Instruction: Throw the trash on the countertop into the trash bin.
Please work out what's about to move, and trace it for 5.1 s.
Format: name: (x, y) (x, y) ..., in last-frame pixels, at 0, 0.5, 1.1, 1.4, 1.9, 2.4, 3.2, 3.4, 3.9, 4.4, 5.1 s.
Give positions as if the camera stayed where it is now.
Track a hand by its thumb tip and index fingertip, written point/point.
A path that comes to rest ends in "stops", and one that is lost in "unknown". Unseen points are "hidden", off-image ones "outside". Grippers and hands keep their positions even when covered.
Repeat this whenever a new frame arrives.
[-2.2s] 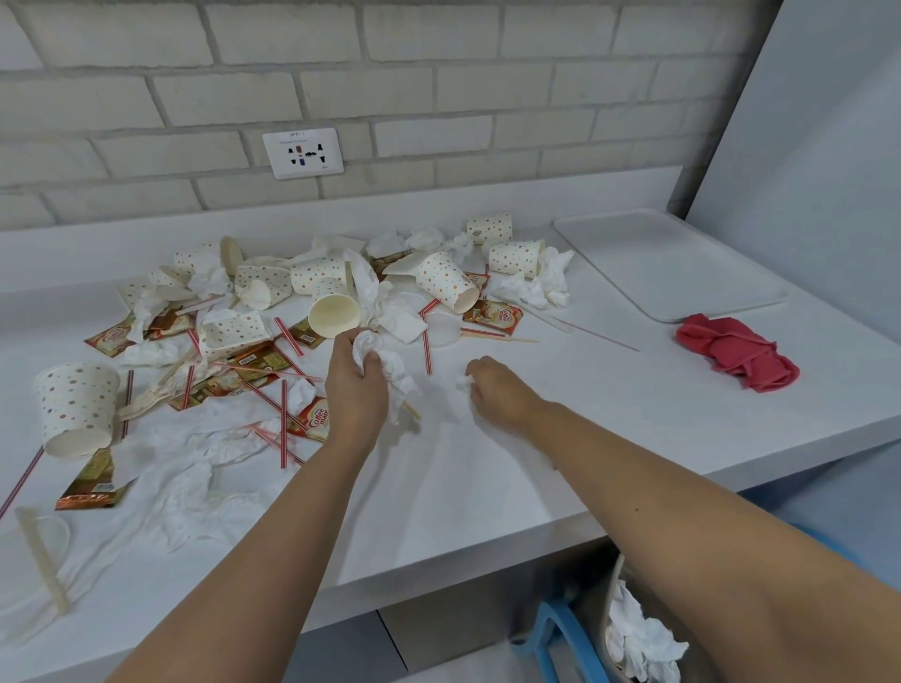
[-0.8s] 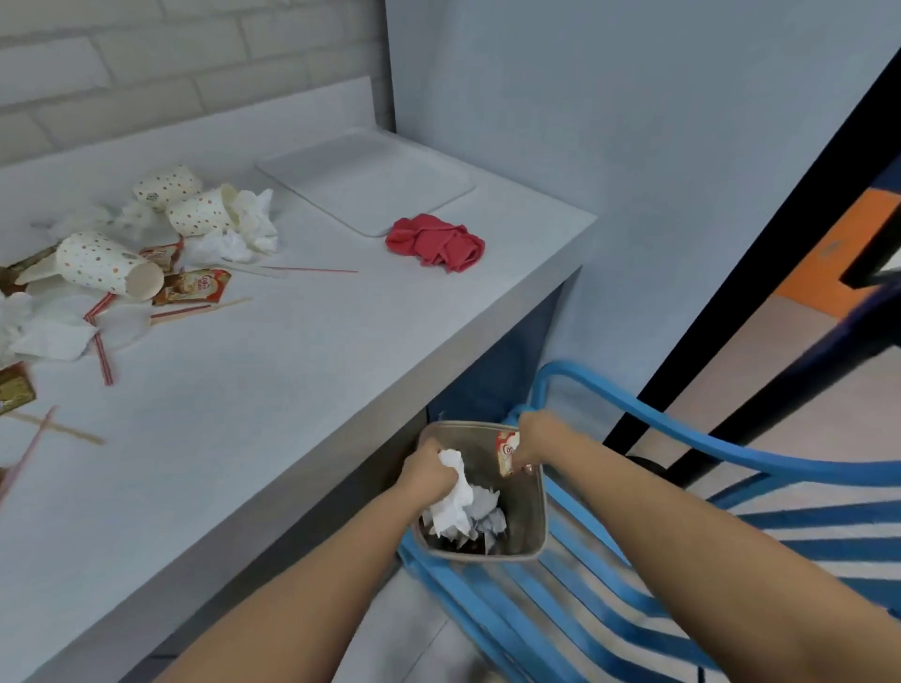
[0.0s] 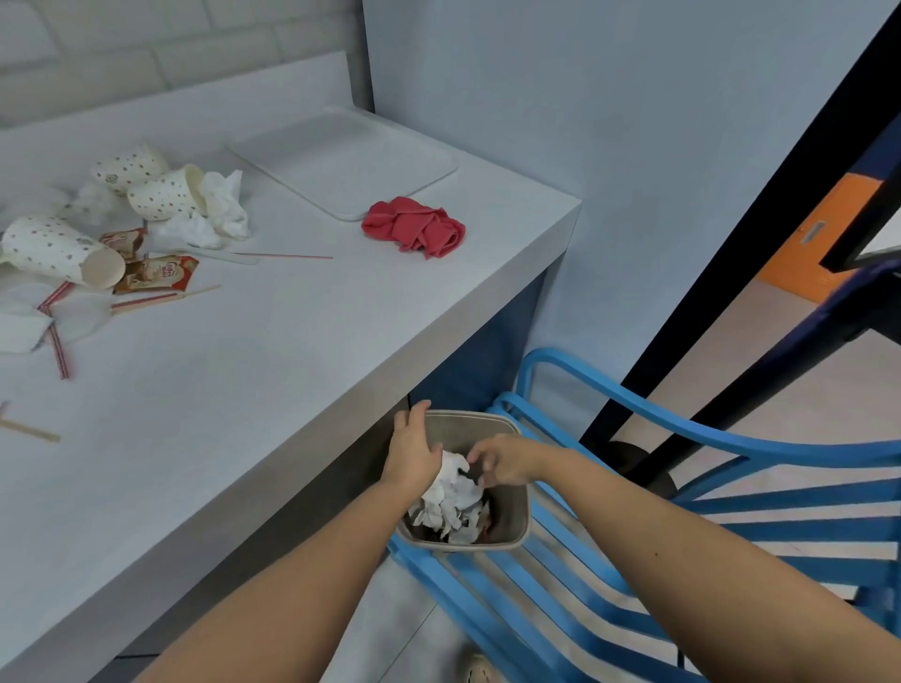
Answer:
left hand: (438, 440)/(429, 397) (390, 357)/(398, 348) (29, 415)/(37, 403) outside outside outside outside outside outside outside outside
right hand: (479, 483)/(470, 461) (400, 437)/(408, 439) (109, 456)/(119, 461) outside outside outside (14, 387)/(36, 397) (51, 408)/(62, 421) (52, 377)/(82, 386) outside outside

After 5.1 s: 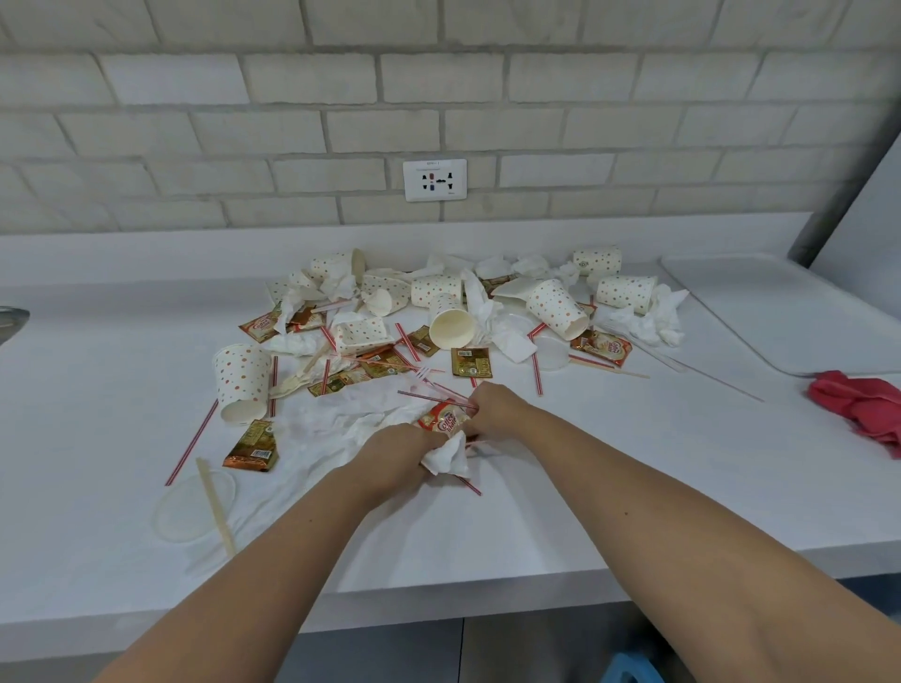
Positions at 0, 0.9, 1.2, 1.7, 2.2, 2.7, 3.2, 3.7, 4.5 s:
crumpled white napkin: (448, 455) (756, 418) outside outside outside outside outside outside outside
red and cream creamer packet: (446, 417) (778, 465) outside outside outside outside outside outside hidden
bunch of red striped straws: (445, 393) (770, 391) outside outside outside stops
red striped straw: (469, 484) (803, 498) outside outside outside outside hidden hidden hidden
left hand: (434, 452)/(448, 445) (737, 432)/(750, 416) (897, 509)/outside outside outside outside/(874, 655) outside (867, 653)/(866, 646) (605, 446)/(606, 445)
right hand: (459, 432)/(474, 427) (776, 444)/(804, 463) outside outside (886, 672)/(858, 631) outside outside (897, 680)/(857, 666) (639, 470)/(642, 482)

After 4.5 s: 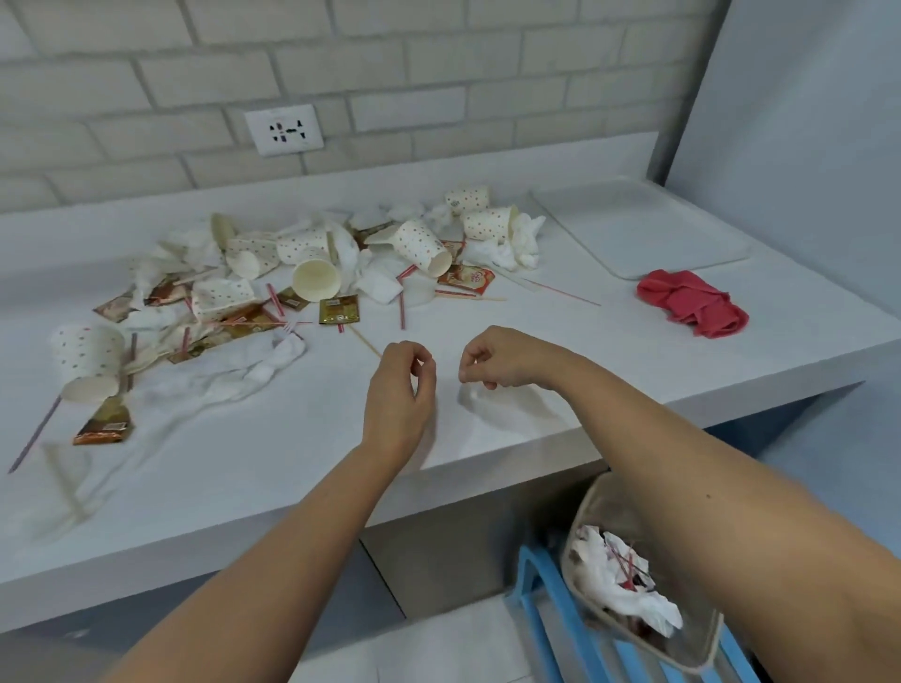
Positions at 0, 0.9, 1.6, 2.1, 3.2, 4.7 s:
long white tissue: (211, 387) (174, 389) (178, 347) (182, 317) (4, 525) (615, 529)
round clear plastic lid: (42, 486) (42, 486) (42, 486) (42, 486) (52, 480) (674, 495)
flat wooden stirrer: (65, 483) (65, 483) (65, 483) (65, 483) (74, 445) (737, 517)
left hand: (426, 359)/(429, 359) (171, 424)/(130, 406) (187, 340)/(189, 343) (183, 342)/(195, 312) (63, 482)/(4, 481) (623, 463)/(617, 480)
right hand: (459, 375)/(462, 385) (223, 394)/(225, 369) (265, 352)/(268, 349) (288, 327)/(275, 321) (141, 439)/(148, 437) (703, 504)/(712, 517)

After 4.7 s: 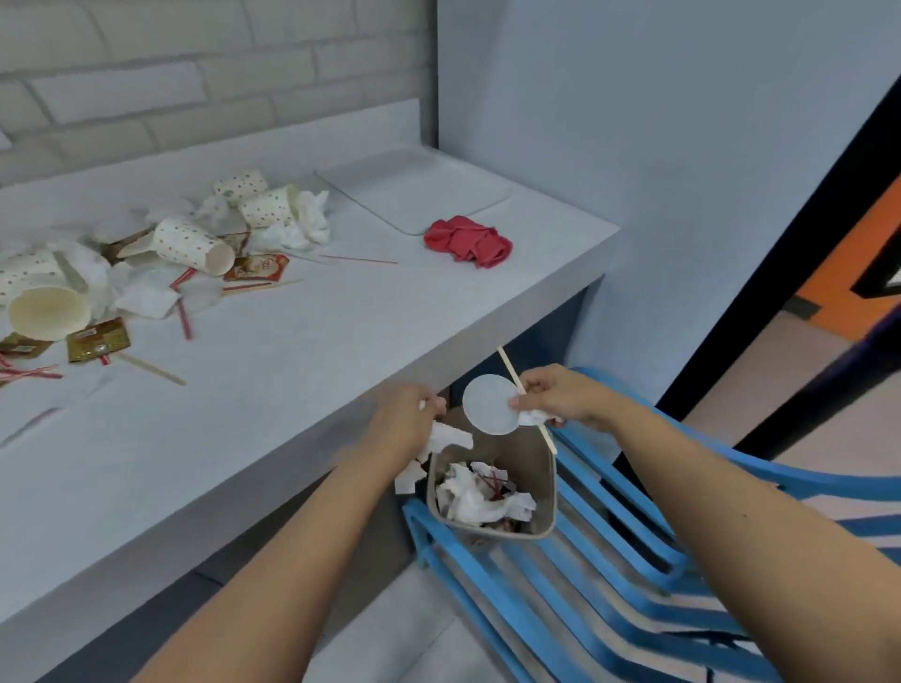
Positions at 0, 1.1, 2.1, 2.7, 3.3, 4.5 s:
long white tissue: (436, 446) (492, 491) (488, 501) stops
white plastic fork: (80, 407) (80, 407) (80, 407) (80, 407) (107, 400) (83, 445)
thin wooden stick: (149, 369) (149, 369) (149, 369) (149, 369) (119, 366) hidden
left hand: (439, 392)/(441, 409) (477, 496)/(478, 458) (290, 357)/(293, 353) (14, 431)/outside (12, 450)/(33, 413) outside
right hand: (510, 402)/(520, 410) (513, 427)/(517, 422) (301, 348)/(310, 364) (135, 376)/(141, 389) (162, 369)/(153, 373) outside

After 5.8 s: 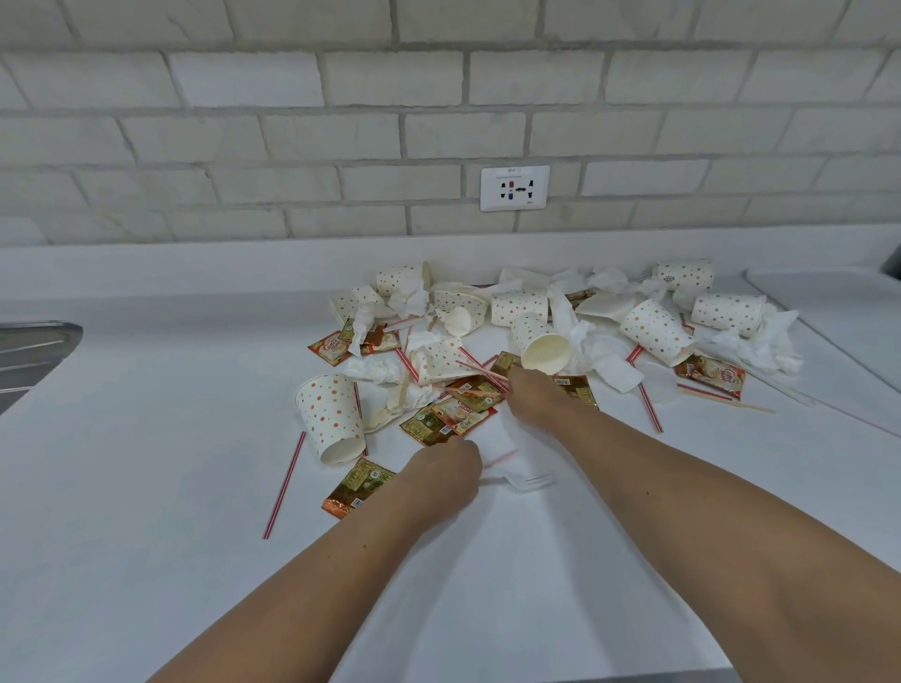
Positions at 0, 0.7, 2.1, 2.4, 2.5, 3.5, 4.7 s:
white plastic fork: (515, 480) (522, 383) outside outside hidden hidden hidden
thin wooden stick: hidden (608, 454) outside hidden hidden hidden hidden
bunch of red striped straws: (481, 370) (567, 385) outside outside outside outside hidden
gold and orange coffee packet: (358, 487) (358, 487) (358, 487) (358, 487) (358, 487) (358, 487) (385, 487)
bunch of coffee and creamer packets: (448, 417) (448, 417) (448, 417) (448, 417) (448, 417) (448, 417) (425, 424)
left hand: (465, 466)/(462, 456) (516, 412)/(528, 429) outside outside outside (853, 494)/(866, 501) (402, 496)/(356, 463)
right hand: (512, 390)/(513, 390) (594, 424)/(606, 428) outside outside outside (894, 556)/(861, 567) (441, 437)/(435, 407)

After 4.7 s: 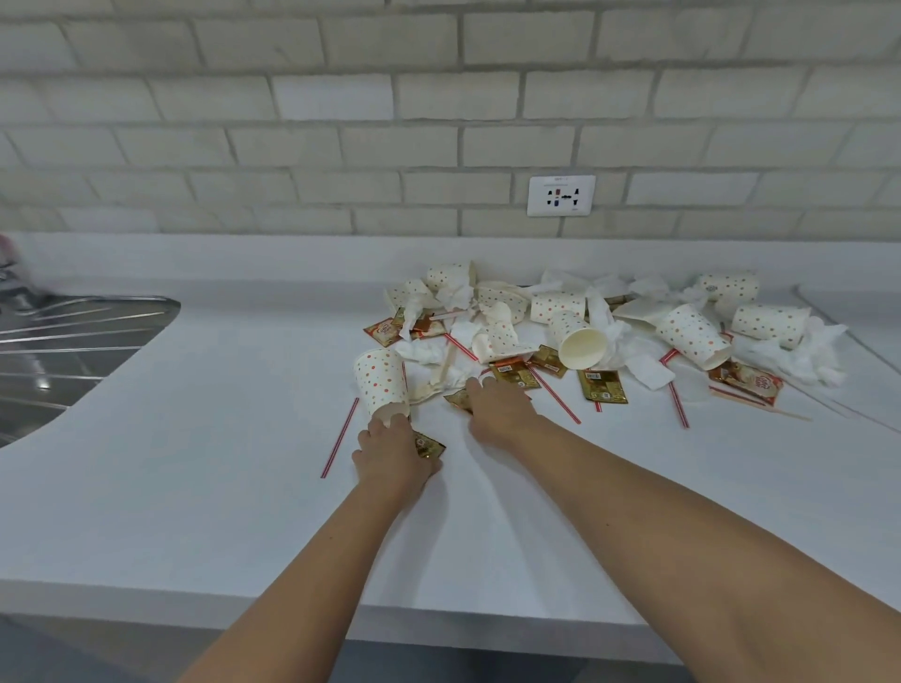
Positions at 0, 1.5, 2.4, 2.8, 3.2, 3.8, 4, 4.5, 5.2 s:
gold and orange coffee packet: (425, 448) (465, 404) (794, 479) outside outside outside hidden hidden hidden
bunch of coffee and creamer packets: (463, 399) (500, 383) (849, 449) outside outside outside outside outside hidden
polka dot paper cup: (381, 384) (389, 391) (682, 414) outside outside outside outside outside hidden
left hand: (439, 457)/(401, 426) (391, 357)/(371, 342) (673, 367)/(665, 373) outside outside outside outside outside (621, 452)/(623, 452)
right hand: (477, 411)/(473, 386) (490, 387)/(488, 372) (745, 429)/(747, 415) outside outside outside outside outside (682, 496)/(670, 501)

